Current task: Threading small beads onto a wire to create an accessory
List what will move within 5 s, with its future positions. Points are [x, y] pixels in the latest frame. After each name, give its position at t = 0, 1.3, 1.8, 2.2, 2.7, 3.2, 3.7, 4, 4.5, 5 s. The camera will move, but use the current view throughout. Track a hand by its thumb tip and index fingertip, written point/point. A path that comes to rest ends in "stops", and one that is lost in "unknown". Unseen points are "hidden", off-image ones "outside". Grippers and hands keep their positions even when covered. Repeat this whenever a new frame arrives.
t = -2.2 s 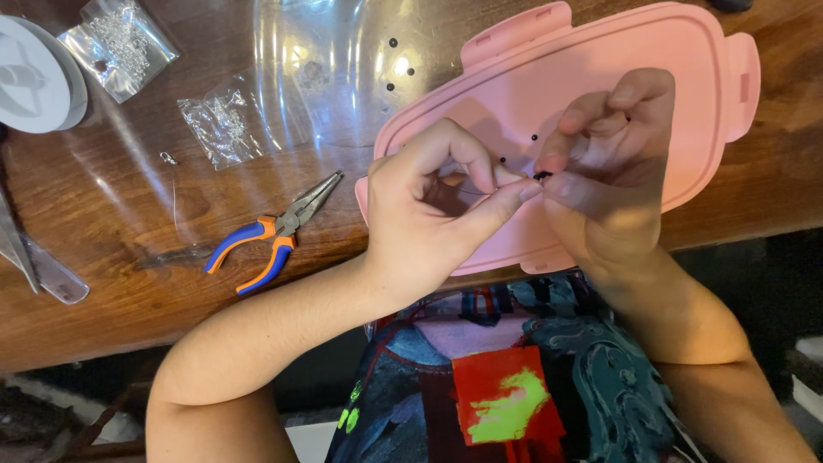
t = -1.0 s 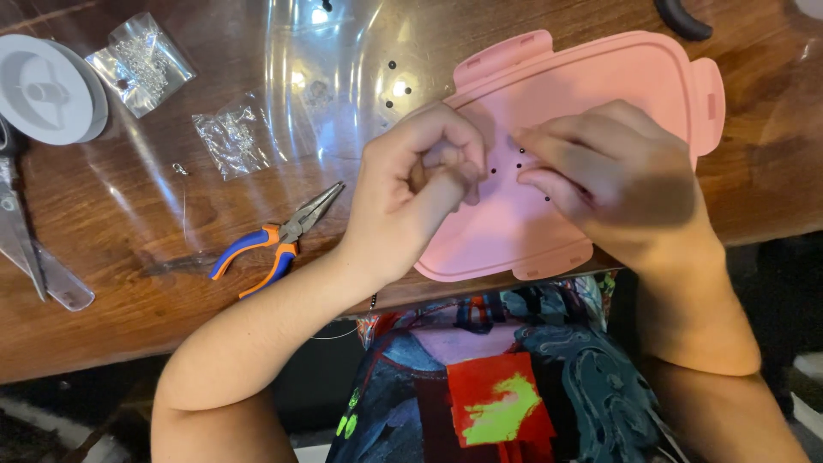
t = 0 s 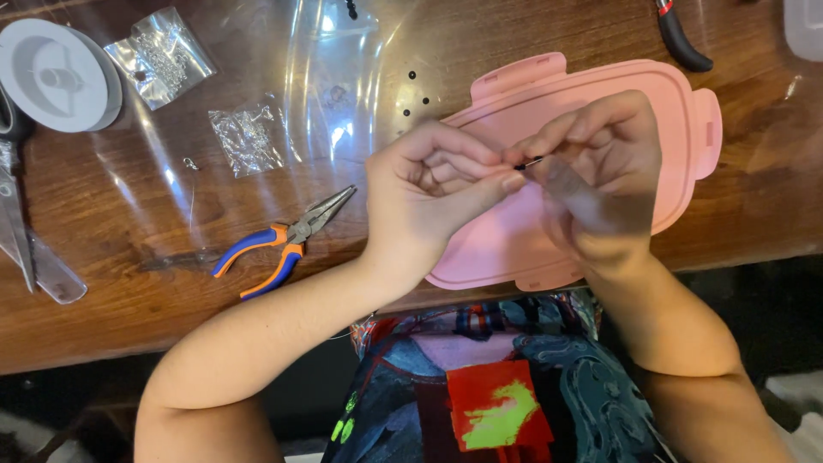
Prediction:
thin wire strung with black beads: [519, 167] [522, 174] [524, 178] [525, 181] [525, 178] [525, 178] [526, 177] stops
left hand: [520, 185]/[490, 162] [521, 188]/[494, 179] [524, 193]/[498, 179] [525, 196]/[499, 181] [524, 192]/[497, 180] [524, 190]/[497, 181] [524, 192]/[496, 177] [526, 193]/[496, 178] [526, 191]/[496, 179] [535, 199]/[510, 169]
right hand: [537, 162]/[581, 137] [545, 156]/[597, 157] [556, 161]/[576, 171] [553, 157]/[600, 156] [549, 157]/[596, 153] [548, 162]/[590, 166] [555, 165]/[599, 135] [552, 164]/[592, 133] [553, 166]/[594, 135] [551, 158]/[596, 165]

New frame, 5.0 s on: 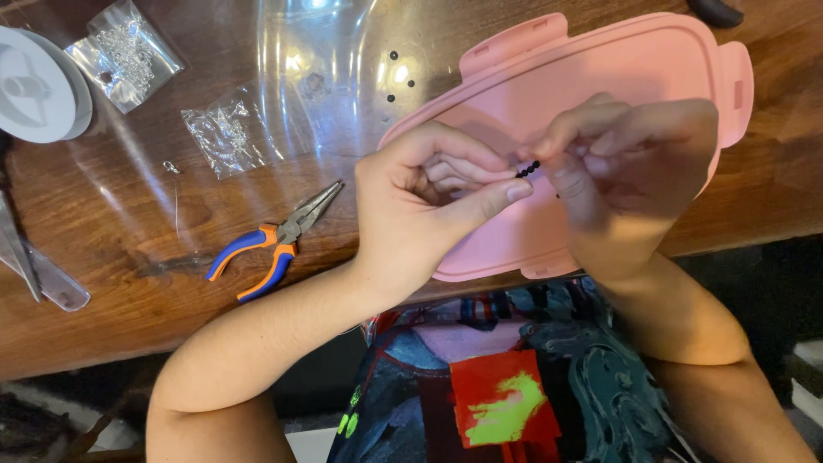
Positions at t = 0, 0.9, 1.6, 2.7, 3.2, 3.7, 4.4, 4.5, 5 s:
thin wire strung with black beads: [523, 172] [497, 139] [512, 154] [516, 154] [529, 151] [497, 142] [530, 163] stops
left hand: [527, 194]/[498, 162] [502, 157]/[502, 137] [518, 168]/[516, 179] [507, 160]/[507, 162] [514, 154]/[523, 154] [494, 142]/[524, 114] [525, 171]/[511, 179] [525, 171]/[509, 181] [526, 171]/[506, 188]
right hand: [545, 146]/[596, 152] [529, 126]/[529, 127] [533, 139]/[530, 132] [581, 130]/[575, 117] [578, 197]/[547, 183] [587, 191]/[568, 194] [545, 139]/[538, 141] [546, 138]/[537, 143] [542, 149]/[528, 153]

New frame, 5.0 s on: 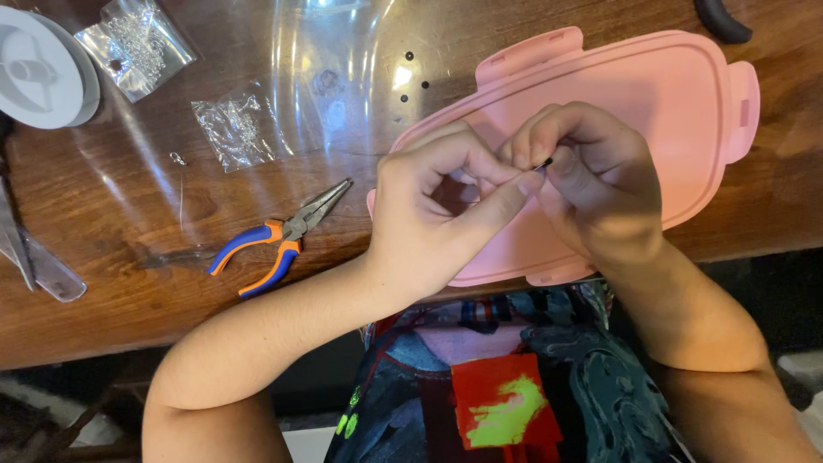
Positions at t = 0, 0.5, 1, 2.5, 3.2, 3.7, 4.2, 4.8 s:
left hand: [537, 178]/[516, 193] [537, 180]/[518, 190] [533, 173]/[513, 190] [542, 188]/[521, 187] [543, 192]/[528, 171] [519, 163]/[512, 172] [526, 171]/[521, 181] [531, 175]/[536, 177]
right hand: [553, 157]/[537, 160] [552, 155]/[539, 155] [547, 155]/[539, 156] [547, 178]/[597, 130] [541, 157]/[566, 156] [626, 209]/[669, 123] [614, 212]/[591, 201] [610, 213]/[596, 205]

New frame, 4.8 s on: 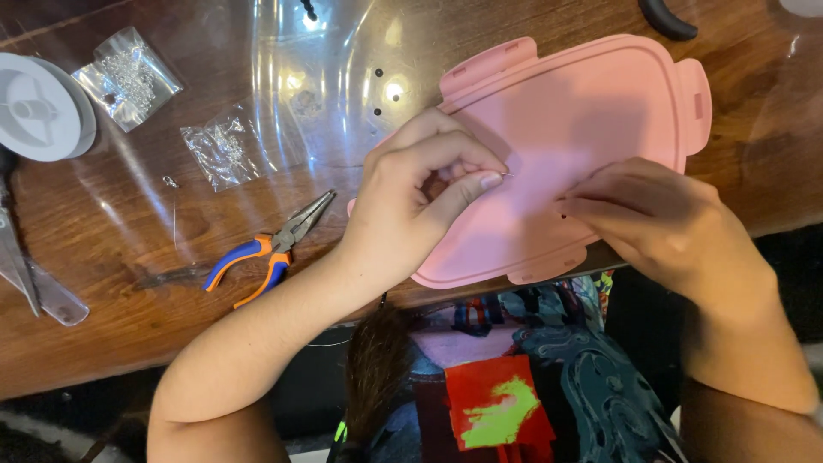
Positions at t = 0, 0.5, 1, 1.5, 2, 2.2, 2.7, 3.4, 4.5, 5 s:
left hand: [496, 175]/[500, 177] [506, 187]/[444, 185] [505, 186]/[439, 185] [504, 187]/[443, 188] [504, 188]/[443, 189] [503, 186]/[442, 188] [502, 185]/[441, 191] [504, 188]/[441, 192] stops
right hand: [580, 208]/[567, 202] [512, 172]/[538, 140] [521, 161]/[540, 137] [522, 168]/[546, 134] [522, 169]/[549, 136] [523, 168]/[551, 135] [521, 170]/[565, 140] [520, 176]/[553, 141] [525, 169]/[564, 120] [527, 179]/[574, 125]

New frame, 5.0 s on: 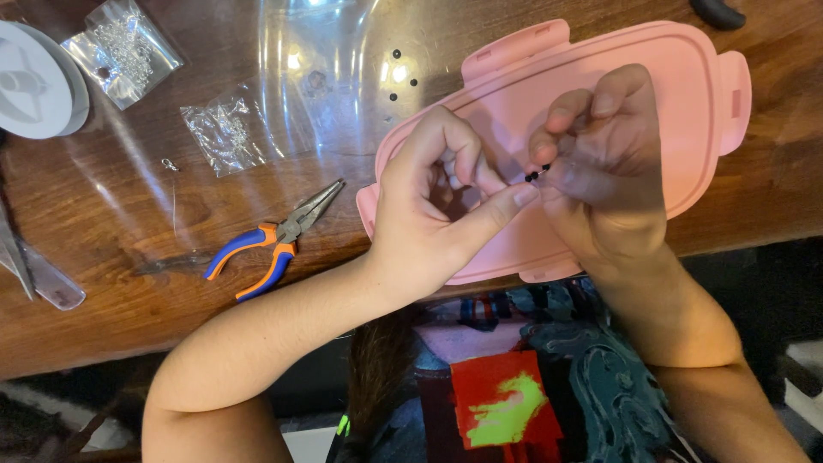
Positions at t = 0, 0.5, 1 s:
right hand: [550, 174]/[605, 117] [547, 181]/[622, 133] [548, 178]/[624, 132]

